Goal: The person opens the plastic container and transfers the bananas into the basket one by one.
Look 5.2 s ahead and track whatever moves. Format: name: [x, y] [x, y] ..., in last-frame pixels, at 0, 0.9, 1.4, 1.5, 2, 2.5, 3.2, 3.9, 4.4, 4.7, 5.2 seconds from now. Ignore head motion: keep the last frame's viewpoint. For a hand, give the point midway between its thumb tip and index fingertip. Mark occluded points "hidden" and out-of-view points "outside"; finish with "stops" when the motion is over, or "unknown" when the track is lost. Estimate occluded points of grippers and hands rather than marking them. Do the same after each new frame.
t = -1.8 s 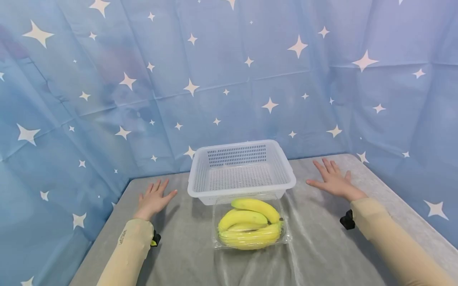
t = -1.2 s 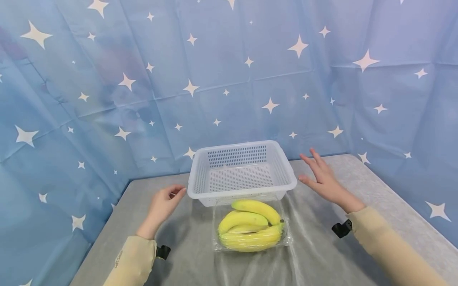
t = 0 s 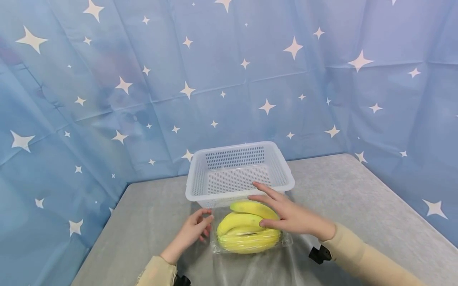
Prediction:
right hand: [259, 212] [245, 234] stops

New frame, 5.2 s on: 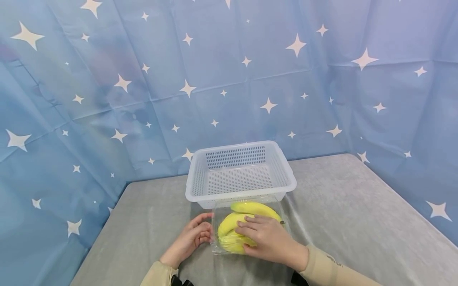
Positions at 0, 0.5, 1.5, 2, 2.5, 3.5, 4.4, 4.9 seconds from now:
right hand: [245, 238] [243, 238] [243, 235] [244, 233] [242, 238] [251, 238] [260, 228] [264, 218]

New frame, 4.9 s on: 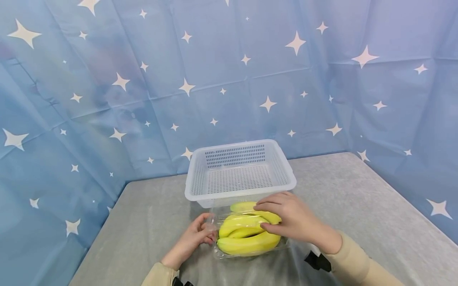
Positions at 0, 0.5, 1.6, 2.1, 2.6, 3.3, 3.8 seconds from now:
right hand: [264, 217] [267, 209] [277, 198] [280, 194] [285, 190] [289, 190] [293, 189]

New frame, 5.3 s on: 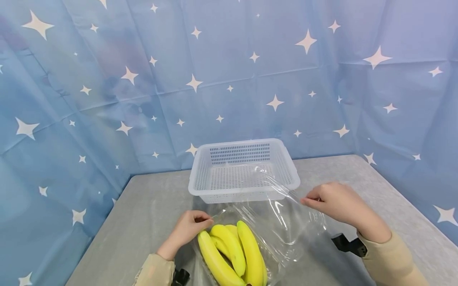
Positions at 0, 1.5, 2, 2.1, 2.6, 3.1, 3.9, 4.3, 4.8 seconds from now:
clear plastic clamshell container: [256, 234] [259, 241] [258, 243] [257, 243] [258, 244] [254, 241] stops
left hand: [219, 222] [221, 214] [212, 212] [209, 213] [206, 218] [204, 211] stops
right hand: [315, 207] [322, 239] [323, 249] [323, 250] [322, 249] [317, 247] [313, 248] [313, 249] [299, 232]

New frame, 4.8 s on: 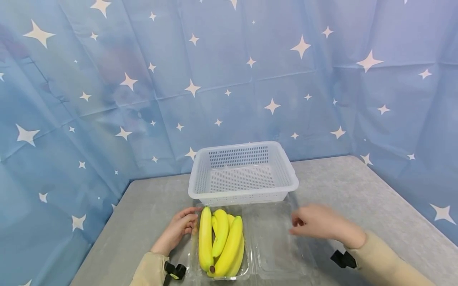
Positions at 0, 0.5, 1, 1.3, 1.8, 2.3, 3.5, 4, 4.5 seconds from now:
right hand: [299, 233] [260, 236] [241, 251] [239, 254] [236, 258] [234, 262] [232, 258] [234, 256] [237, 254]

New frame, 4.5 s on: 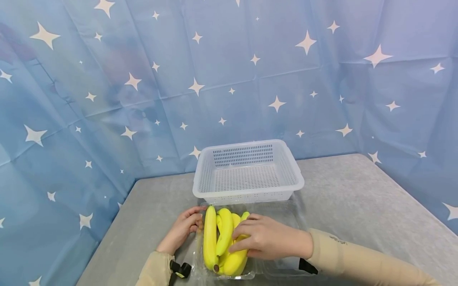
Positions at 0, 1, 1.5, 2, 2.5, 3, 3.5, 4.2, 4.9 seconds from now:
yellow banana: [240, 246] [240, 244] [241, 241] [242, 235] [243, 227] [244, 217] [246, 211] [246, 202] [249, 194]
right hand: [242, 254] [243, 252] [243, 249] [245, 241] [247, 231] [248, 222] [249, 216] [251, 206] [254, 197]

